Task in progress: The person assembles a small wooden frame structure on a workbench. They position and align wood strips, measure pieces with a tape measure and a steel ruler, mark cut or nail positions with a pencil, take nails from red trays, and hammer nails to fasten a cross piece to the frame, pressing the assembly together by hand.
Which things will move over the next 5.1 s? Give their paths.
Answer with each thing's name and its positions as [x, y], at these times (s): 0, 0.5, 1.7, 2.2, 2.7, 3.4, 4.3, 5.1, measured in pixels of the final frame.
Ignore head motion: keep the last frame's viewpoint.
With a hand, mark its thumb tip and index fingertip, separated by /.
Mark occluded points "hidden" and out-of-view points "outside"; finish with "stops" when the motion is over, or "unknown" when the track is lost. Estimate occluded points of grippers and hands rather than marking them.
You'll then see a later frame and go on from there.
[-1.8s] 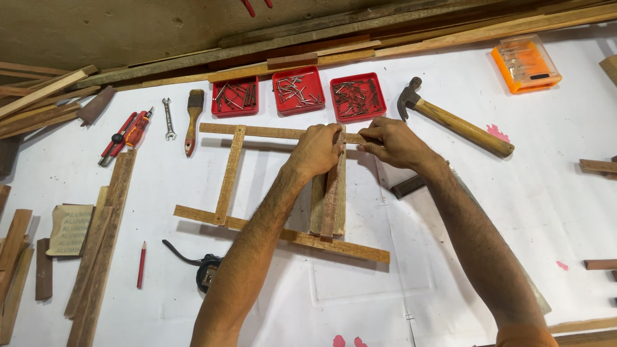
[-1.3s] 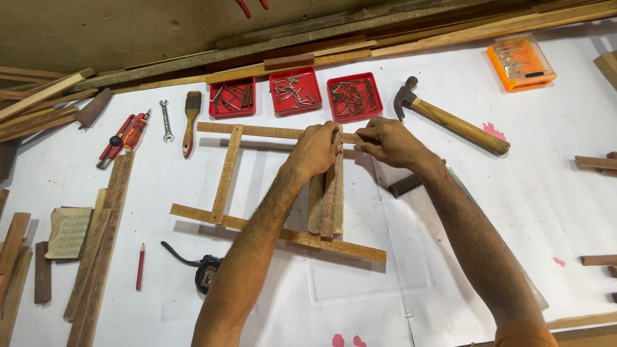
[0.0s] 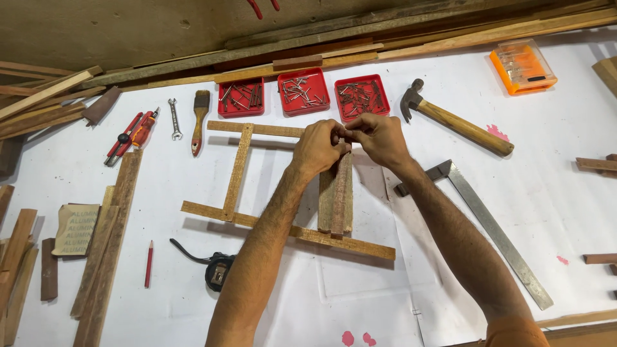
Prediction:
claw hammer with wooden handle: [452, 121] [452, 121] [452, 121] [456, 122] [447, 130] [407, 142] [402, 148] [401, 142]
left hand: [350, 148]/[341, 137] [350, 148]/[345, 137] [343, 136]/[340, 134] stops
right hand: [349, 132]/[348, 128] [350, 131]/[352, 128] [362, 122]/[360, 114] [403, 122]/[413, 101] [401, 126]/[415, 103] [367, 125]/[370, 129] [363, 129]/[365, 134] [364, 125]/[367, 127]

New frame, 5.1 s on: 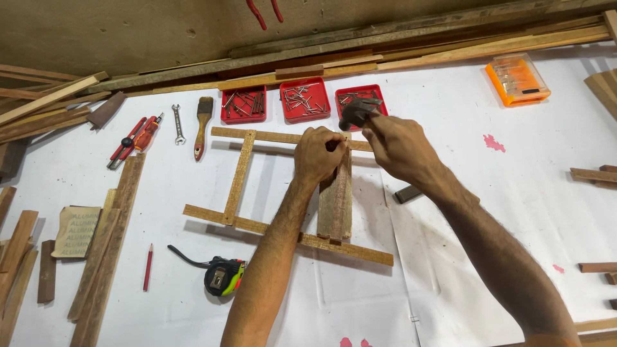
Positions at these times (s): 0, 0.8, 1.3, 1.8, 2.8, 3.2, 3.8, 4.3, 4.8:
claw hammer with wooden handle: [405, 151] [405, 154] [407, 144] [406, 147] [406, 163] [406, 146] [404, 158] [406, 162] [407, 165]

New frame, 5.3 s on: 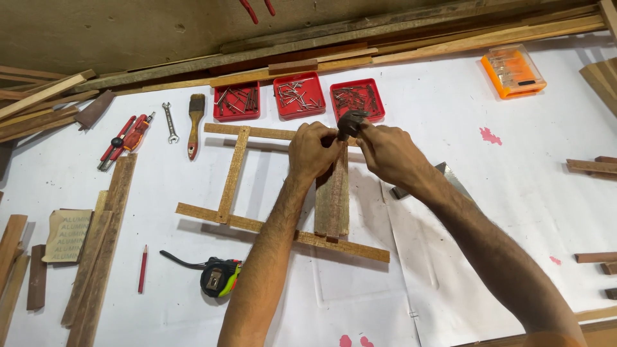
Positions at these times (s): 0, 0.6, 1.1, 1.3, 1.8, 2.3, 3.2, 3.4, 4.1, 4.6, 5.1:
claw hammer with wooden handle: [401, 161] [447, 144] [441, 148] [439, 148] [438, 150] [438, 150] [436, 151] [442, 142] [415, 144] stops
light wooden ladder-like frame: [277, 188] [278, 189] [283, 190] [282, 190] [293, 188] [291, 187] [290, 188] [291, 187] stops
reddish-brown wooden cross strip: [335, 192] [334, 193] [338, 192] [338, 193] [343, 191] [348, 188] [346, 189] [347, 187] [352, 186] stops
wide grey-brown wooden block: [321, 199] [321, 199] [321, 199] [321, 199] [321, 199] [330, 199] [330, 203] [331, 203] stops
left hand: [342, 137]/[336, 134] [339, 141]/[336, 139] [342, 140]/[344, 129] [344, 141]/[343, 135] [344, 145]/[342, 135] [349, 154]/[336, 146] [349, 156]/[340, 148] [344, 155]/[342, 144] stops
right hand: [360, 139]/[361, 135] [405, 130]/[406, 113] [401, 140]/[403, 120] [405, 135]/[405, 118] [365, 148]/[362, 134] [368, 148]/[362, 133] [404, 146]/[412, 135] [410, 142]/[416, 134] [379, 128]/[372, 121] [375, 134]/[372, 129] [377, 130]/[373, 127]

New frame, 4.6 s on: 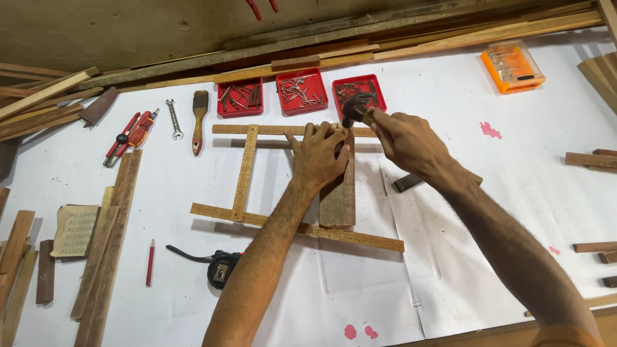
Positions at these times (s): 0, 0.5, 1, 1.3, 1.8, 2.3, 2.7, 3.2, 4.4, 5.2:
claw hammer with wooden handle: [409, 142] [410, 137] [422, 114] [408, 141] [419, 123] [410, 133] [411, 129] [417, 121] [408, 140] [409, 140]
right hand: [374, 126]/[371, 121] [376, 122]/[372, 120] [385, 94]/[382, 82] [372, 125]/[370, 123] [381, 103]/[378, 98] [373, 117]/[366, 113] [377, 110]/[374, 108] [380, 103]/[376, 95] [372, 123]/[368, 115] [371, 124]/[369, 115]

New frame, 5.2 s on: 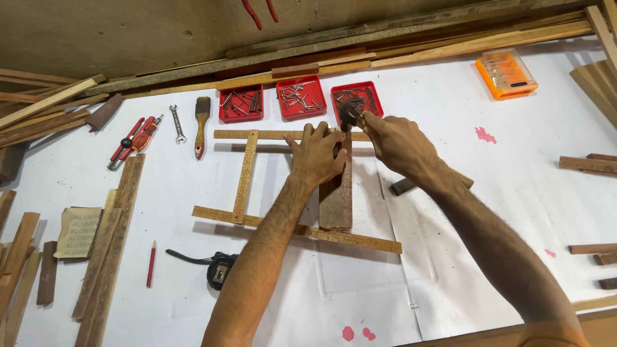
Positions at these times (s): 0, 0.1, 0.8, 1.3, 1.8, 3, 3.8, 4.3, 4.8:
claw hammer with wooden handle: [403, 145] [405, 139] [405, 142] [403, 149] [409, 132] [407, 150] [408, 148] [417, 145] [450, 187]
left hand: [343, 153]/[340, 140] [342, 155]/[340, 140] [343, 154]/[341, 139] [342, 151]/[340, 141] [344, 154]/[339, 142] [347, 152]/[332, 138] [345, 151]/[331, 139] [343, 152]/[330, 144] [342, 177]/[331, 159]
right hand: [367, 130]/[365, 121] [370, 123]/[366, 114] [370, 124]/[368, 121] [368, 133]/[368, 130] [374, 110]/[373, 103] [373, 132]/[372, 127] [372, 132]/[372, 130] [384, 124]/[381, 111] [414, 172]/[417, 156]

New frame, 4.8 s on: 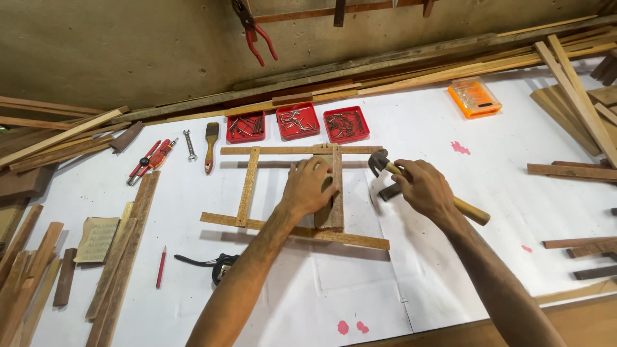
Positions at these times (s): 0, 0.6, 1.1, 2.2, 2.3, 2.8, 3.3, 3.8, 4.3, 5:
claw hammer with wooden handle: [422, 185] [411, 200] stops
light wooden ladder-like frame: [292, 190] [294, 194] [292, 194] [294, 192] [293, 192] [297, 193] [297, 193] [302, 192] [303, 191] [306, 184]
reddish-brown wooden cross strip: [337, 189] [339, 192] [337, 191] [341, 184] [341, 184] [346, 187] [345, 187] [350, 187] [352, 183] [351, 176]
left hand: [334, 184]/[325, 169] [323, 244]/[329, 215] [330, 251]/[325, 217] [339, 241]/[327, 213] [334, 236]/[329, 212] [345, 235]/[330, 218] [336, 191]/[327, 165] [336, 190]/[329, 165] [346, 192]/[328, 170] [338, 184]/[329, 160]
right hand: [395, 177]/[397, 164] [379, 195]/[382, 182] [332, 213]/[335, 186] [337, 191]/[342, 176] [339, 189]/[348, 177] [342, 175]/[349, 181] [342, 147]/[342, 152] [348, 148]/[347, 150] [345, 140]/[347, 143] [346, 125]/[345, 130]

